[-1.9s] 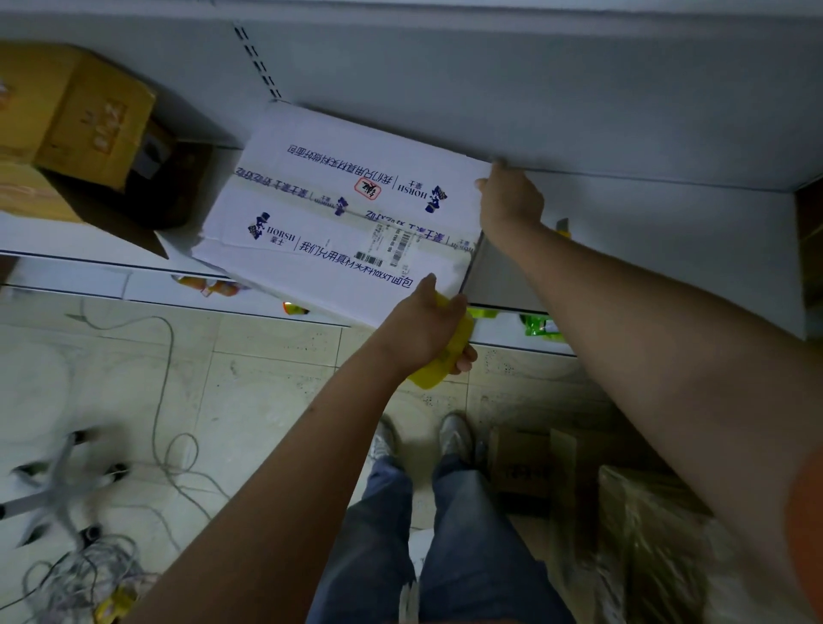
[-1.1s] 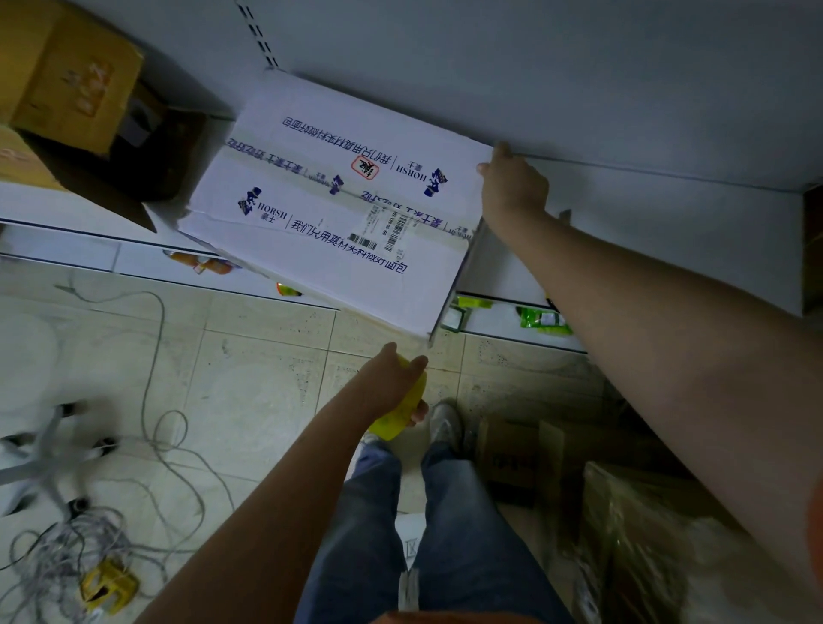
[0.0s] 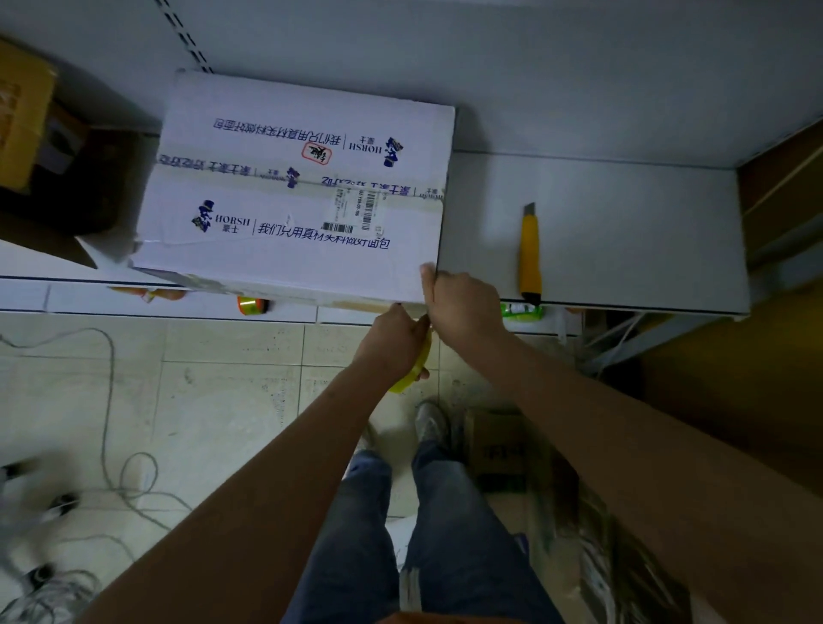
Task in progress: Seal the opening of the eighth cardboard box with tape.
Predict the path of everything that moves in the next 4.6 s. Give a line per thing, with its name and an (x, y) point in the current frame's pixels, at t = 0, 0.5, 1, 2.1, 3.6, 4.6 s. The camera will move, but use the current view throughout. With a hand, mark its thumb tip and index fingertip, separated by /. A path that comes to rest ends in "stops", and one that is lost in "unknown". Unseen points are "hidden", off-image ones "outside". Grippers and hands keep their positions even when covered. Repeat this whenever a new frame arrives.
yellow tape roll: (414, 362) (422, 333) (419, 345) (397, 368) (367, 363) (277, 356)
yellow utility knife: (530, 253) (527, 244) (432, 186) (485, 257) (493, 255) (493, 255)
left hand: (424, 317)/(408, 323) (435, 290)/(419, 291) (428, 302)/(408, 296) (409, 326)/(411, 332) (374, 320)/(377, 324) (280, 303)/(287, 307)
right hand: (426, 274)/(438, 287) (519, 270)/(535, 255) (410, 215)/(440, 177) (488, 272)/(490, 260) (411, 297)/(425, 301) (401, 303)/(364, 247)

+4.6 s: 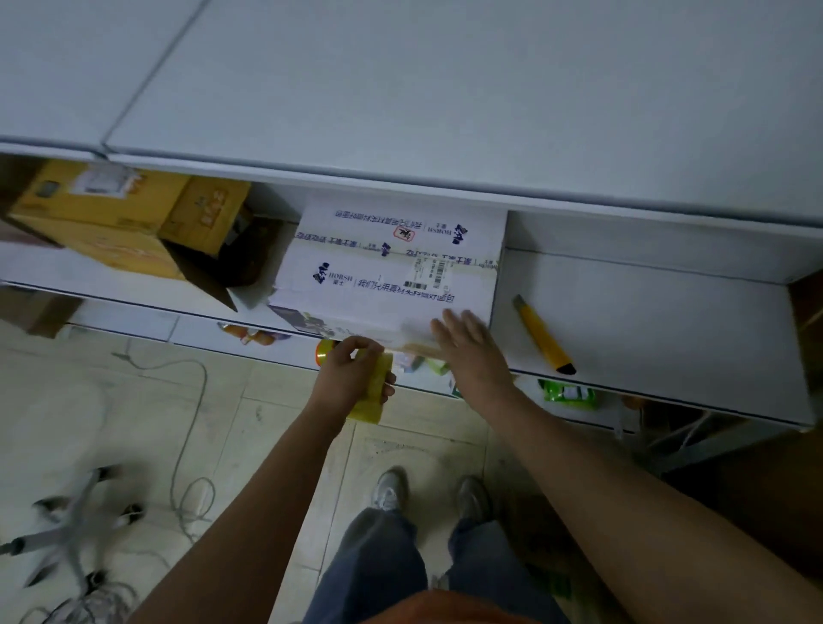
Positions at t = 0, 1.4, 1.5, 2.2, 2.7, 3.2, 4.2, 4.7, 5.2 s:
yellow tape roll: (372, 387) (260, 357) (266, 365) (296, 370) (291, 372) (292, 361) (295, 362) (303, 367) (311, 366)
left hand: (381, 349)/(385, 353) (260, 315)/(273, 318) (268, 319)/(282, 327) (290, 323)/(298, 324) (289, 323)/(301, 322) (291, 328)/(297, 319) (290, 328)/(298, 328) (296, 346)/(291, 332) (298, 331)/(287, 317)
right hand: (463, 366)/(440, 317) (314, 206)/(325, 205) (314, 207)/(324, 206) (328, 185)/(340, 179) (331, 192)/(347, 184) (339, 214)/(338, 221) (289, 318)/(296, 318) (295, 328)/(299, 332) (533, 338)/(540, 312)

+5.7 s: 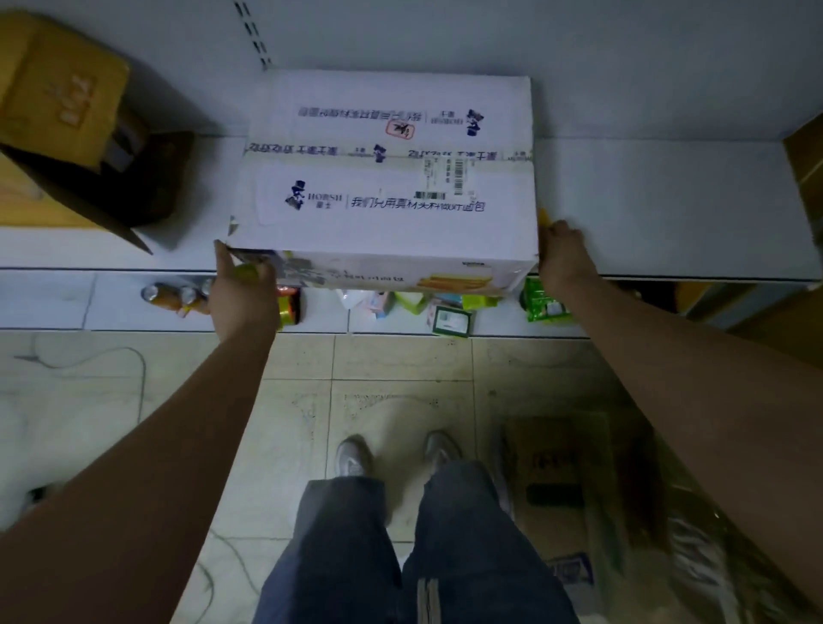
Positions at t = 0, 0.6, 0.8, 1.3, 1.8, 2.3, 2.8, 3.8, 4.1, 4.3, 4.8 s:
yellow tape roll: (257, 286) (265, 291) (263, 300) (269, 335) (275, 321) (250, 347) (236, 348) outside outside outside outside
yellow utility knife: (544, 224) (582, 126) (444, 72) (266, 185) (283, 141) (342, 269) (266, 220) outside outside outside outside
left hand: (261, 263)/(212, 241) (272, 267)/(223, 236) (266, 269)/(232, 240) (248, 305)/(247, 294) (251, 271)/(260, 279) (226, 302)/(232, 303) (203, 294)/(204, 304) outside outside outside unknown
right hand: (544, 253)/(544, 242) (582, 160)/(568, 160) (459, 120)/(439, 134) (259, 202)/(289, 207) (271, 151)/(300, 140) (376, 285)/(333, 250) (271, 240)/(282, 207) outside outside unknown

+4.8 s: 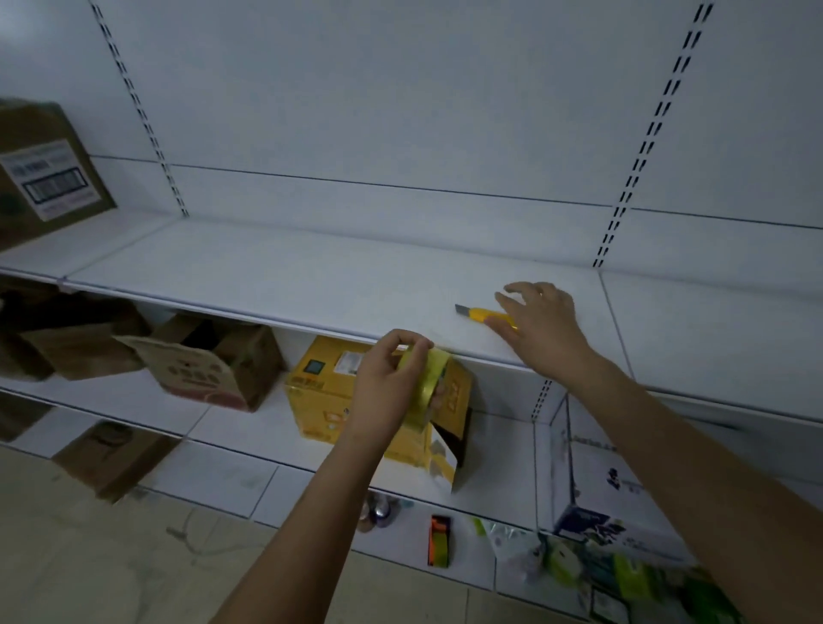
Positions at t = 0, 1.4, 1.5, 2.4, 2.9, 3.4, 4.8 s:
white HORSH cardboard box: (643, 489) (643, 489) (643, 489) (674, 479) (653, 485) outside (79, 241)
yellow tape roll: (426, 386) (443, 390) stops
yellow utility knife: (491, 318) (516, 324) stops
left hand: (423, 339)/(430, 348) (441, 349)/(409, 304) (478, 394)/(468, 357) (623, 499)/(578, 492) (575, 532)/(529, 500) outside outside
right hand: (484, 316)/(498, 302) (512, 355)/(507, 349) (574, 415)/(565, 417) (762, 531)/(771, 529) (767, 542)/(771, 511) outside/(516, 566) (169, 255)/(204, 206)

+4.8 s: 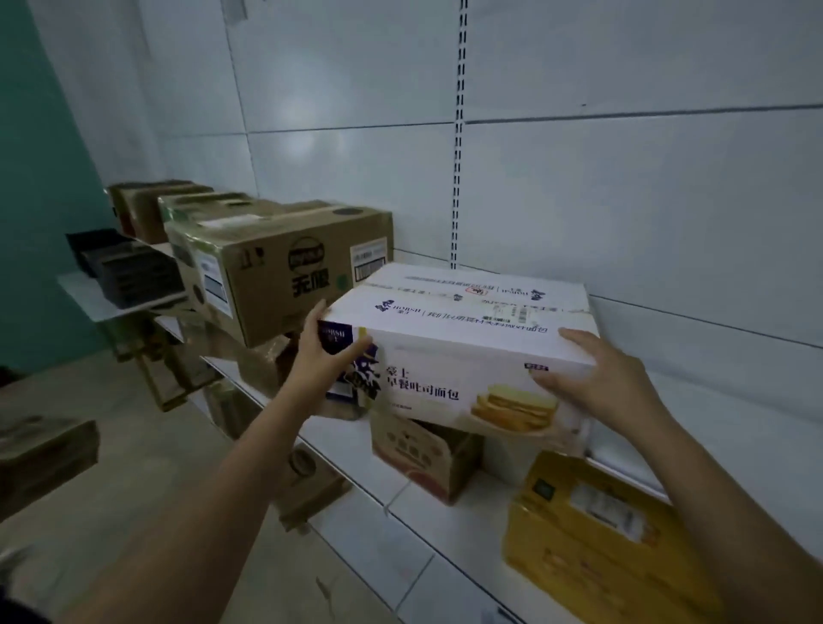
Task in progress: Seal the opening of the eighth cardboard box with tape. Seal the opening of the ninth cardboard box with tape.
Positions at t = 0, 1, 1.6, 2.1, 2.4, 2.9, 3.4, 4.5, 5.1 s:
white HORSH cardboard box: (457, 345) (432, 315) (437, 337) (412, 341) (389, 326) (393, 317) (367, 300) stops
yellow cardboard box: (611, 547) (611, 547) (611, 547) (611, 547) (611, 547) (611, 547) (611, 547) (611, 547) (570, 576)
left hand: (368, 336)/(329, 303) (370, 272)/(345, 267) (376, 302)/(350, 300) (339, 293)/(334, 280) (348, 299)/(360, 294) (314, 319)/(328, 283) (467, 350)/(486, 351) outside outside
right hand: (532, 375)/(558, 329) (497, 295)/(506, 285) (520, 286)/(517, 292) (445, 319)/(446, 289) (410, 308)/(403, 291) (387, 291)/(394, 292) (523, 282)/(536, 265) outside outside

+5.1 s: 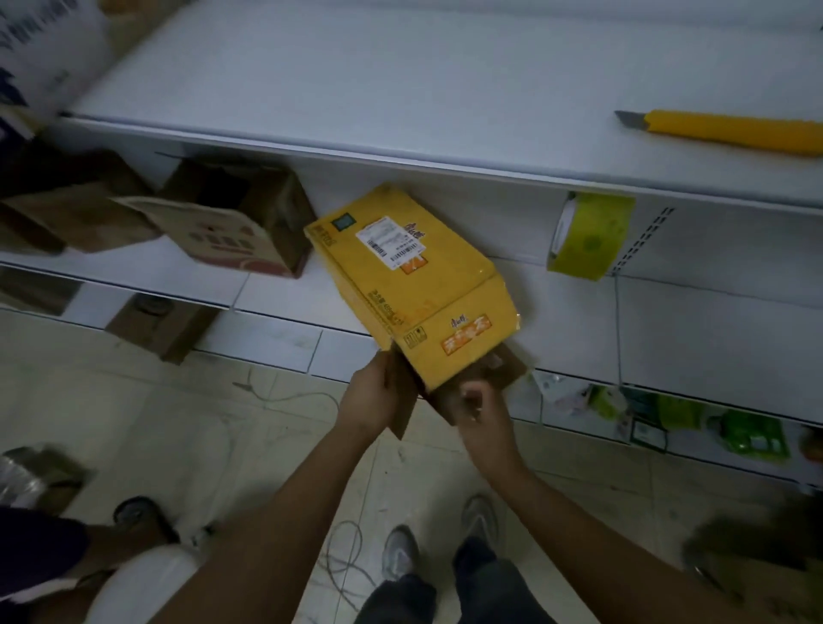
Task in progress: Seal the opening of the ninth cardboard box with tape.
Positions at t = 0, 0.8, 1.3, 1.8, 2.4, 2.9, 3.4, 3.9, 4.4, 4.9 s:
yellow tape roll: (590, 235) (590, 235) (590, 235) (590, 235) (590, 235) (590, 235) (590, 235) (590, 235) (584, 232) (598, 274)
yellow cardboard box: (414, 289) (294, 454) (259, 414) (352, 294) (401, 233) (369, 232) (381, 246) (429, 260) (446, 252) (457, 247)
left hand: (400, 360)/(396, 367) (317, 386)/(288, 327) (360, 407)/(357, 358) (347, 341)/(325, 336) (374, 283)/(344, 221) (366, 240)/(365, 232) (372, 240)/(371, 209) (416, 213)/(419, 208) (445, 210)/(441, 221) (649, 198)/(638, 229)
right hand: (449, 395)/(455, 382) (356, 293)/(333, 280) (368, 261)/(344, 258) (411, 251)/(414, 281) (455, 253)/(486, 261) (444, 269)/(485, 227) (471, 266)/(496, 228) (654, 295)/(656, 280) (625, 213)/(649, 205) (688, 175)/(683, 150)

